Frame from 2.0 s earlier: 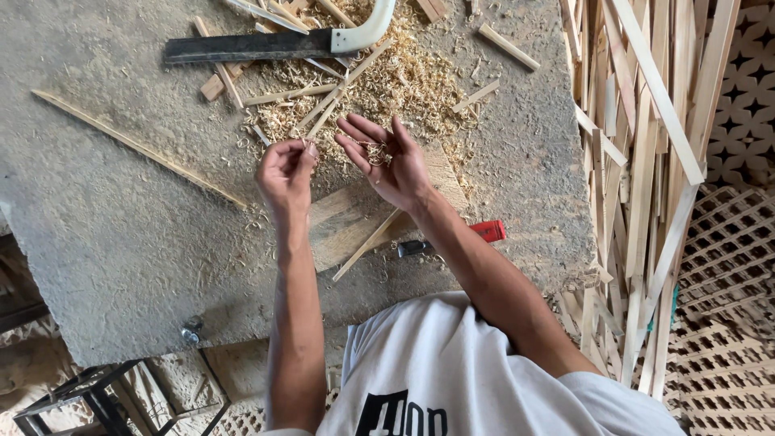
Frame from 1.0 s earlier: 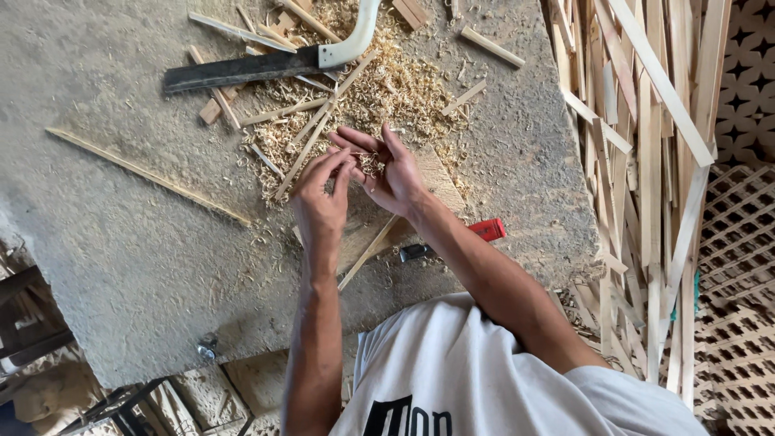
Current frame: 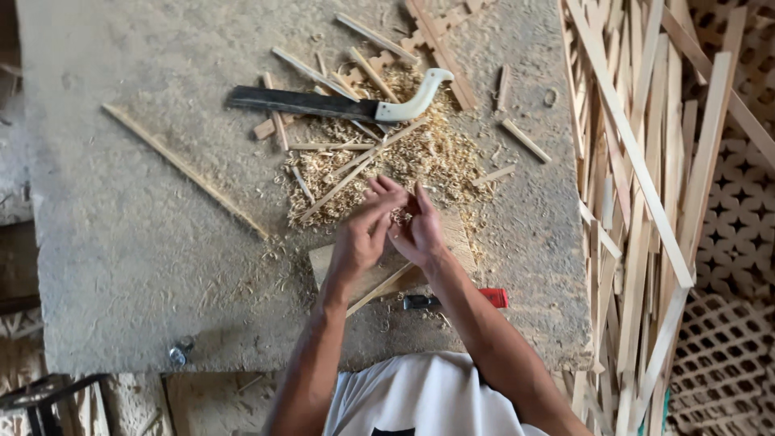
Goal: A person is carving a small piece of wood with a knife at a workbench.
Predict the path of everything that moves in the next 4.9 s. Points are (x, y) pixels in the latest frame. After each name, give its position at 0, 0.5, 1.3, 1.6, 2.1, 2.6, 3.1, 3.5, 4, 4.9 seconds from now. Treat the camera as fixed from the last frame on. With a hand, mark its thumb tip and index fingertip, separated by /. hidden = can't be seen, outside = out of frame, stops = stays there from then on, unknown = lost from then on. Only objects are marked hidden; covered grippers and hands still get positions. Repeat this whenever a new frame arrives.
left hand: (393, 215)/(408, 202) (319, 178)/(316, 167) (392, 214)/(391, 209) (386, 215)/(386, 212) (375, 207)/(376, 204) (366, 203)/(366, 203) (375, 204)/(384, 200) (317, 164)/(318, 162) (316, 166)/(314, 159) (297, 157)/(290, 152)

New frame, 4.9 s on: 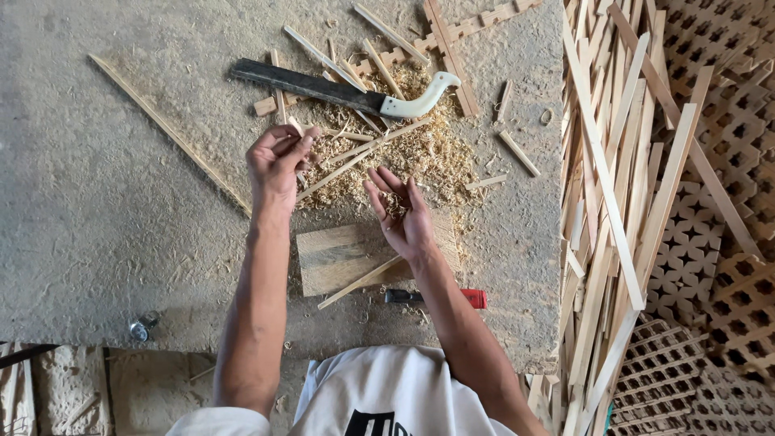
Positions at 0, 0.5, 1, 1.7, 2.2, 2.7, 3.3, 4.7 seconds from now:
left hand: (307, 134)/(301, 129) (372, 178)/(379, 167) (370, 190)/(393, 193) (392, 189)/(398, 181) (374, 186)/(379, 187) (325, 158)/(322, 150) (290, 146)/(300, 134) (391, 192)/(397, 189)

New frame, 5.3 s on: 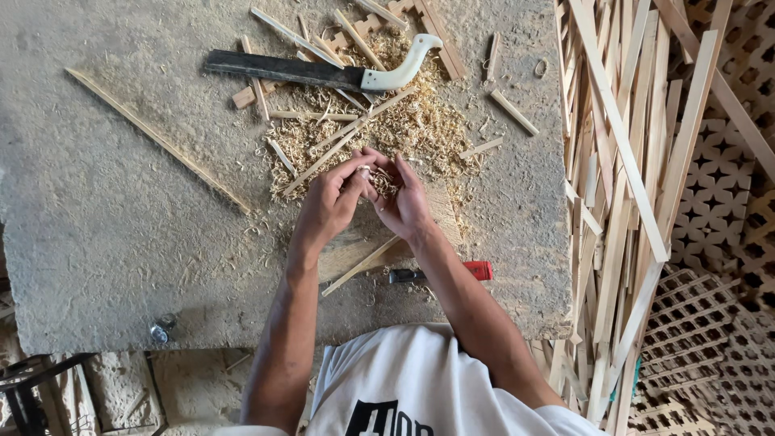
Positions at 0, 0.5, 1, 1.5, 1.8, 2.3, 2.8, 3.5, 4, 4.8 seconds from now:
left hand: (363, 177)/(374, 165) (365, 183)/(379, 166) (369, 182)/(382, 165) (364, 180)/(376, 169) (370, 176)/(377, 165) (365, 175)/(372, 165) (363, 174)/(368, 165) (370, 172)/(379, 159) (372, 181)/(375, 162) (383, 174)/(385, 165)

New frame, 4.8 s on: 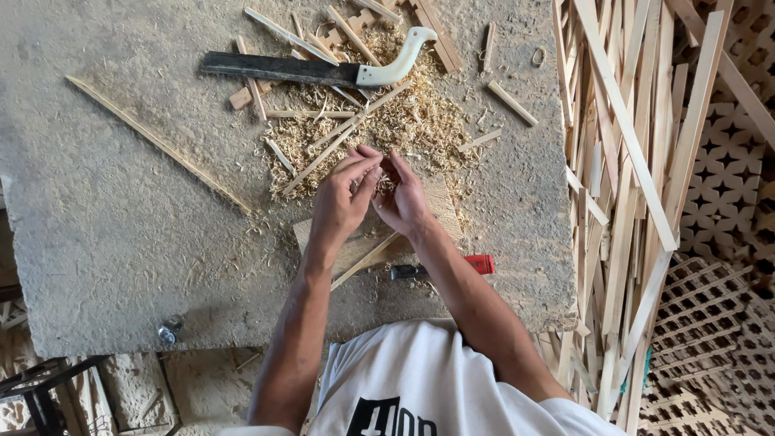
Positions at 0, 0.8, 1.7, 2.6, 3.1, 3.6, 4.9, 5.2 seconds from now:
left hand: (381, 172)/(382, 162) (364, 182)/(372, 142) (296, 150)/(290, 137) (317, 130)/(321, 128) (279, 142)/(291, 130) (350, 162)/(362, 158) (371, 171)/(377, 166) (377, 185)/(374, 172)
right hand: (391, 153)/(361, 146) (397, 153)/(374, 158) (391, 150)/(358, 146) stops

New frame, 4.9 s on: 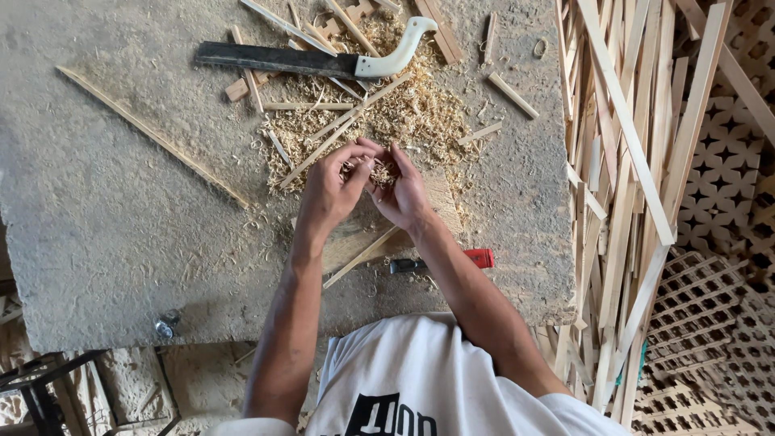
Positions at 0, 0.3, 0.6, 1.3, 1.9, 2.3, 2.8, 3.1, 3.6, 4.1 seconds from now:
left hand: (373, 164)/(379, 160) (378, 179)/(375, 166) (375, 176)/(372, 171) (366, 163)/(376, 146) (364, 151)/(379, 143) (367, 152)/(378, 143) (362, 147)/(379, 128) (368, 148)/(388, 128) (372, 140)/(391, 118) (374, 137)/(395, 114)
right hand: (395, 149)/(364, 143) (395, 147)/(361, 139) (394, 147)/(361, 141) (395, 146)/(365, 142) (397, 149)/(374, 150) (396, 148)/(374, 155) (396, 146)/(378, 151) (397, 150)/(379, 156) (396, 148)/(373, 149) (393, 146)/(371, 148)

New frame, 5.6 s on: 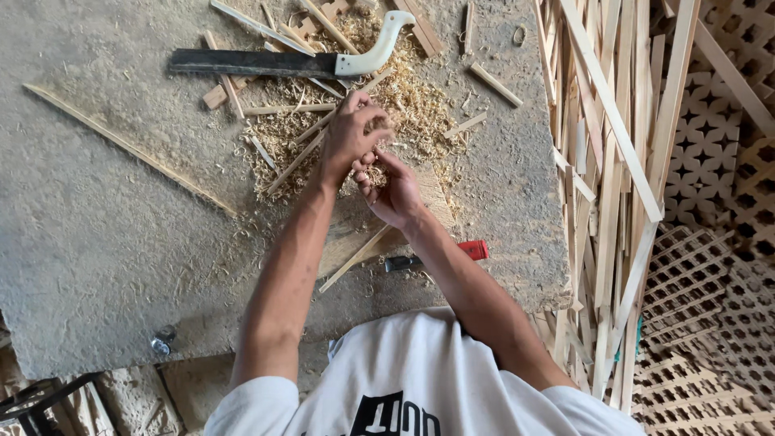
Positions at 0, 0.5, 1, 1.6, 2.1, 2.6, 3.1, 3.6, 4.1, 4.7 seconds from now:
handful of curly wood shavings: (377, 176) (375, 181) (376, 186) (375, 184) (373, 185) (373, 187) (368, 188) stops
left hand: (391, 134)/(386, 120) (333, 129)/(329, 114) (315, 165)/(305, 142) (360, 186)/(358, 177) (353, 181)/(353, 172) (325, 161)/(336, 158) (384, 118)/(395, 115) (401, 110)/(402, 107) (301, 132)/(309, 127) (284, 158)/(295, 149)
right hand: (380, 153)/(367, 160) (376, 155)/(362, 163) (377, 161)/(359, 168) (380, 159)/(351, 156) (381, 162)/(355, 163) (378, 161)/(348, 160) (366, 168)/(360, 170) (368, 168)/(359, 173) (369, 165)/(343, 162) (371, 164)/(344, 156)

